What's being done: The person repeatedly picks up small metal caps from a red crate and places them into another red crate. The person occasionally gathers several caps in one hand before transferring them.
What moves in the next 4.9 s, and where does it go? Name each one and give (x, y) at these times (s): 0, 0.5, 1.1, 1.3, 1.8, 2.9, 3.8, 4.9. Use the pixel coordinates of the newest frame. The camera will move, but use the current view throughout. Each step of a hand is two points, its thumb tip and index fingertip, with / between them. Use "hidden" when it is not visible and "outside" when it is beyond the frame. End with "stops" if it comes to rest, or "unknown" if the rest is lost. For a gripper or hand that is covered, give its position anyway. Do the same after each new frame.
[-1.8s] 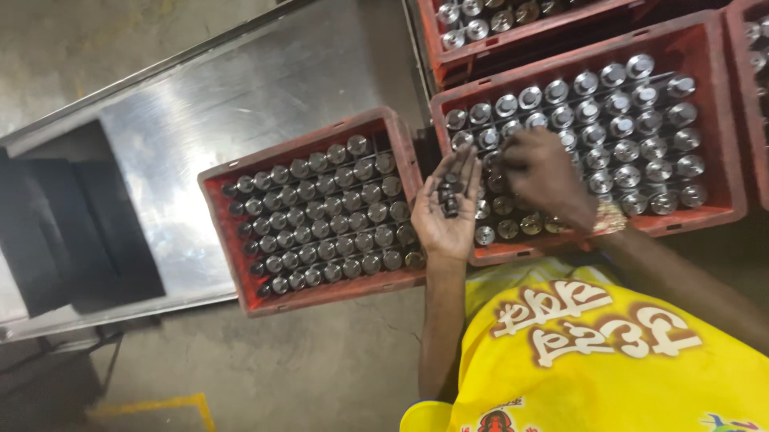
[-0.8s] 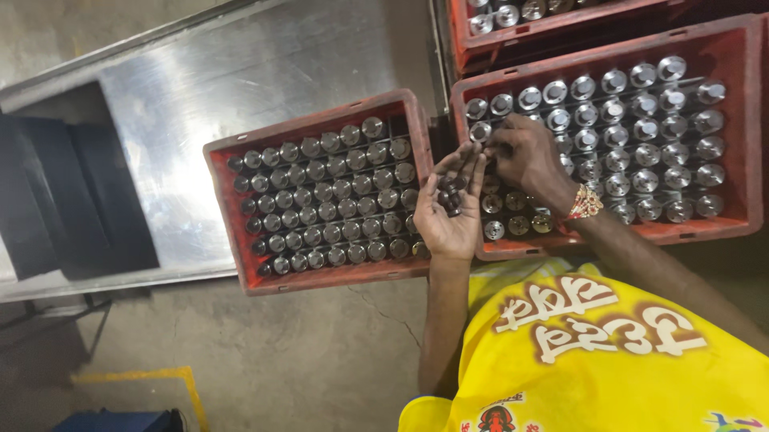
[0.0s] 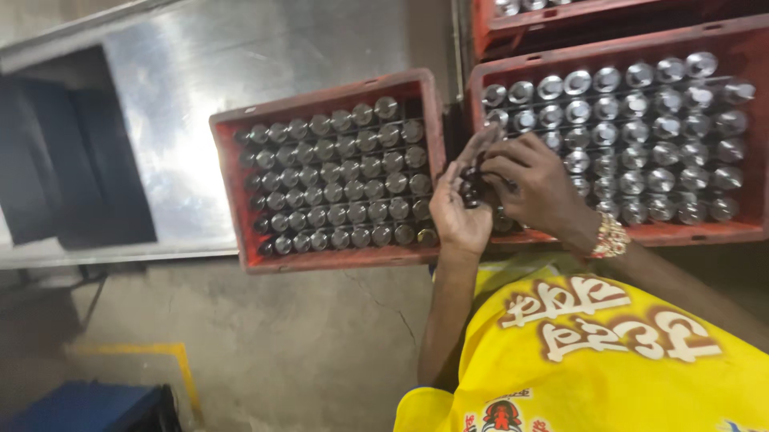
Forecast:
left hand: (449, 162)/(481, 131) (466, 162)/(499, 133) (443, 165)/(470, 140) (441, 163)/(470, 140) (448, 166)/(474, 154) (454, 164)/(475, 153) (467, 161)/(492, 153) (468, 160)/(489, 157)
right hand: (495, 183)/(489, 168) (507, 184)/(506, 167) (504, 195)/(505, 170) (513, 214)/(506, 174) (494, 204)/(491, 192) (524, 201)/(525, 179) (568, 172)/(573, 152) (550, 219)/(552, 185)

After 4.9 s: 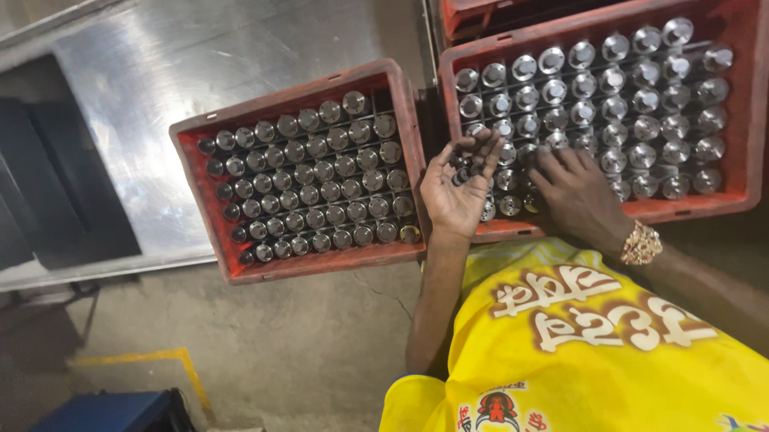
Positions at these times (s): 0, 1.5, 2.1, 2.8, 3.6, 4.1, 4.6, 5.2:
handful of small dark metal caps: (464, 168) (480, 170) (491, 176) (487, 169) (492, 182) (498, 192) (492, 188) (501, 182)
left hand: (446, 148)/(467, 143) (473, 148)/(498, 142) (486, 152)/(517, 140) (481, 145)/(509, 138) (485, 159)/(518, 139) (490, 165)/(520, 158) (481, 162)/(502, 165) (500, 154)/(538, 141)
right hand: (534, 201)/(534, 166) (548, 175)/(557, 157) (565, 170)/(573, 158) (587, 148)/(590, 129) (523, 188)/(531, 174) (535, 203)/(545, 188) (598, 156)/(613, 142) (537, 188)/(547, 174)

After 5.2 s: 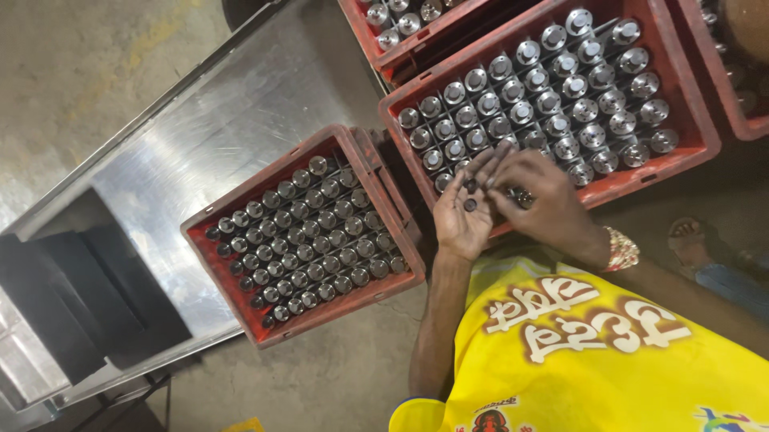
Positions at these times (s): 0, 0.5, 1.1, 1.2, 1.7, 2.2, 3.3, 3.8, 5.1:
handful of small dark metal caps: (470, 194) (464, 190) (467, 184) (464, 183) (475, 181) (476, 180) (471, 174) (461, 175) hidden
left hand: (461, 170)/(491, 149) (454, 167)/(476, 156) (458, 162)/(487, 137) (457, 164)/(487, 141) (468, 164)/(498, 143) (464, 166)/(491, 153) (467, 161)/(496, 144) (455, 163)/(483, 148) (462, 155)/(501, 141)
right hand: (500, 192)/(503, 178) (586, 122)/(594, 113) (479, 191)/(475, 173) (481, 188)/(479, 171) (519, 177)/(521, 163) (616, 113)/(624, 107) (627, 102)/(648, 92) (649, 114)/(654, 93) (667, 151)/(668, 122)

